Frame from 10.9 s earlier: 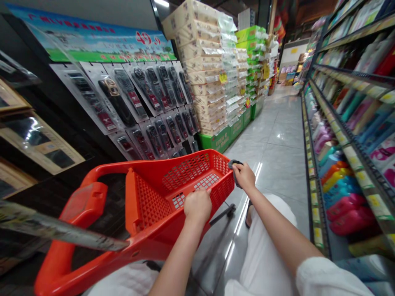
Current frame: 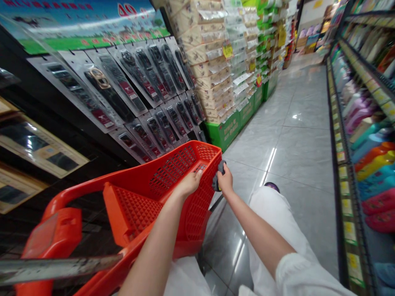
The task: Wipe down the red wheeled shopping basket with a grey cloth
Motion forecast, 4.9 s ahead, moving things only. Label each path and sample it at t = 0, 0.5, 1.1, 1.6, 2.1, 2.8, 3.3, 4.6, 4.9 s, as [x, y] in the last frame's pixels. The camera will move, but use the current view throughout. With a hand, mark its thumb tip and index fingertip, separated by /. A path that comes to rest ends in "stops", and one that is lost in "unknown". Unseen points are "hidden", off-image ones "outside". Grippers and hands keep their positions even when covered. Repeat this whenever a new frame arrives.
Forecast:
red wheeled shopping basket: [154, 207] [154, 205] [160, 204] [158, 203] [161, 189] [118, 234] [108, 244] [106, 225] [100, 234]
grey cloth: [218, 174] [212, 182] [217, 155] [207, 164] [190, 172] [175, 186] [152, 212] hidden [167, 233]
left hand: [202, 171]/[202, 184] [202, 169]/[204, 181] [205, 172]/[204, 181] [173, 210]/[173, 214] [179, 189]/[179, 193] outside/[73, 212] outside/[56, 231] outside/[67, 216] outside/[57, 226]
right hand: [219, 172]/[222, 162] [212, 181]/[216, 169] [220, 159]/[219, 150] [212, 174]/[206, 167] [198, 176]/[192, 171] [180, 196]/[179, 190] [161, 219]/[160, 212] unknown

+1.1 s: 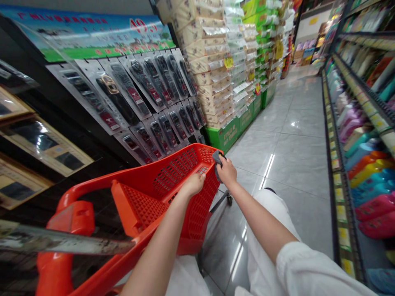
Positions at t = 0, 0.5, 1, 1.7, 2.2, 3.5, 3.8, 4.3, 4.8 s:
red wheeled shopping basket: [162, 204] [161, 203] [164, 190] [132, 222] [124, 230] [123, 214] [118, 221] [121, 221] [138, 211]
grey cloth: [217, 160] [207, 168] [191, 175] [177, 187] [156, 210] hidden [169, 231] [203, 183] [196, 187]
left hand: [205, 175]/[205, 184] [175, 209]/[174, 214] [181, 190]/[180, 195] [22, 188]/[95, 202] [8, 197]/[82, 217] [18, 186]/[90, 205] [6, 193]/[82, 213] outside/[78, 218] [27, 181]/[91, 206]
right hand: [219, 163]/[219, 155] [212, 177]/[207, 170] [198, 178]/[193, 173] [182, 197]/[180, 191] [164, 217]/[162, 211] unknown

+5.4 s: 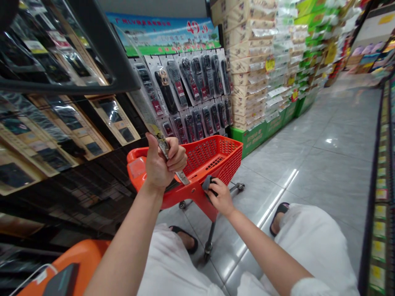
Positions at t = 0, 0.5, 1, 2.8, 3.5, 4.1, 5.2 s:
red wheeled shopping basket: [196, 171] [197, 172] [197, 170] [209, 165] [207, 164] [208, 166] [193, 178]
grey cloth: [209, 186] [212, 193] [223, 174] [228, 175] [221, 195] [217, 209] [202, 168]
left hand: [148, 131]/[169, 160] [148, 131]/[169, 159] [147, 131]/[171, 158] [155, 124]/[177, 156] [155, 123]/[176, 154] [157, 125]/[174, 154] [147, 130]/[171, 156]
right hand: [208, 192]/[204, 192] [211, 197]/[208, 196] [221, 174]/[221, 171] [223, 177]/[227, 167] [220, 197]/[218, 188] [217, 208]/[214, 201] [206, 179]/[197, 173]

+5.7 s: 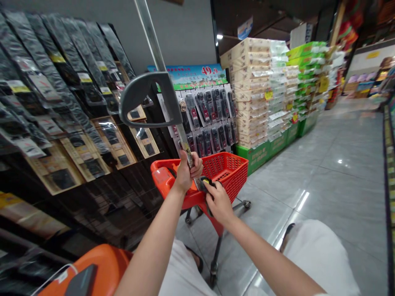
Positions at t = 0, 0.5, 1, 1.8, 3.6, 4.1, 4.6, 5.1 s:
red wheeled shopping basket: [210, 183] [209, 183] [209, 180] [204, 176] [212, 171] [213, 172] [212, 171] [209, 172]
grey cloth: [206, 185] [201, 195] [204, 187] [213, 215] [227, 203] [214, 222] [210, 205] [205, 184]
left hand: [183, 150]/[196, 166] [182, 149]/[194, 166] [181, 147]/[193, 164] [177, 144]/[188, 158] [171, 145]/[191, 158] [171, 145]/[191, 158] [171, 144]/[188, 158] [177, 141]/[188, 158]
right hand: [210, 193]/[204, 181] [202, 205]/[200, 198] [204, 198]/[199, 194] [214, 217]/[210, 219] [226, 204]/[226, 200] [216, 216]/[216, 215] unknown

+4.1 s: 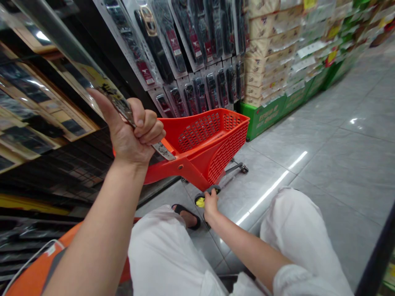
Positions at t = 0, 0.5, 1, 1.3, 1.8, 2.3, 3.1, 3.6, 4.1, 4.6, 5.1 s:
red wheeled shopping basket: [194, 151] [193, 149] [183, 154] [173, 161] [150, 177] [138, 180] [158, 190] [157, 187] [153, 193] [149, 199] [149, 199]
grey cloth: [206, 197] [199, 185] [188, 165] [209, 139] [187, 153] [151, 189] [108, 119] [3, 52] hidden hidden hidden
left hand: [80, 96]/[137, 128] [83, 94]/[134, 127] [92, 85]/[133, 127] [86, 88]/[133, 130] [61, 96]/[130, 137] [81, 131]/[131, 146] [111, 125]/[155, 119] [119, 130]/[156, 124] [95, 126]/[153, 120] [101, 129]/[146, 130] [87, 126]/[148, 136]

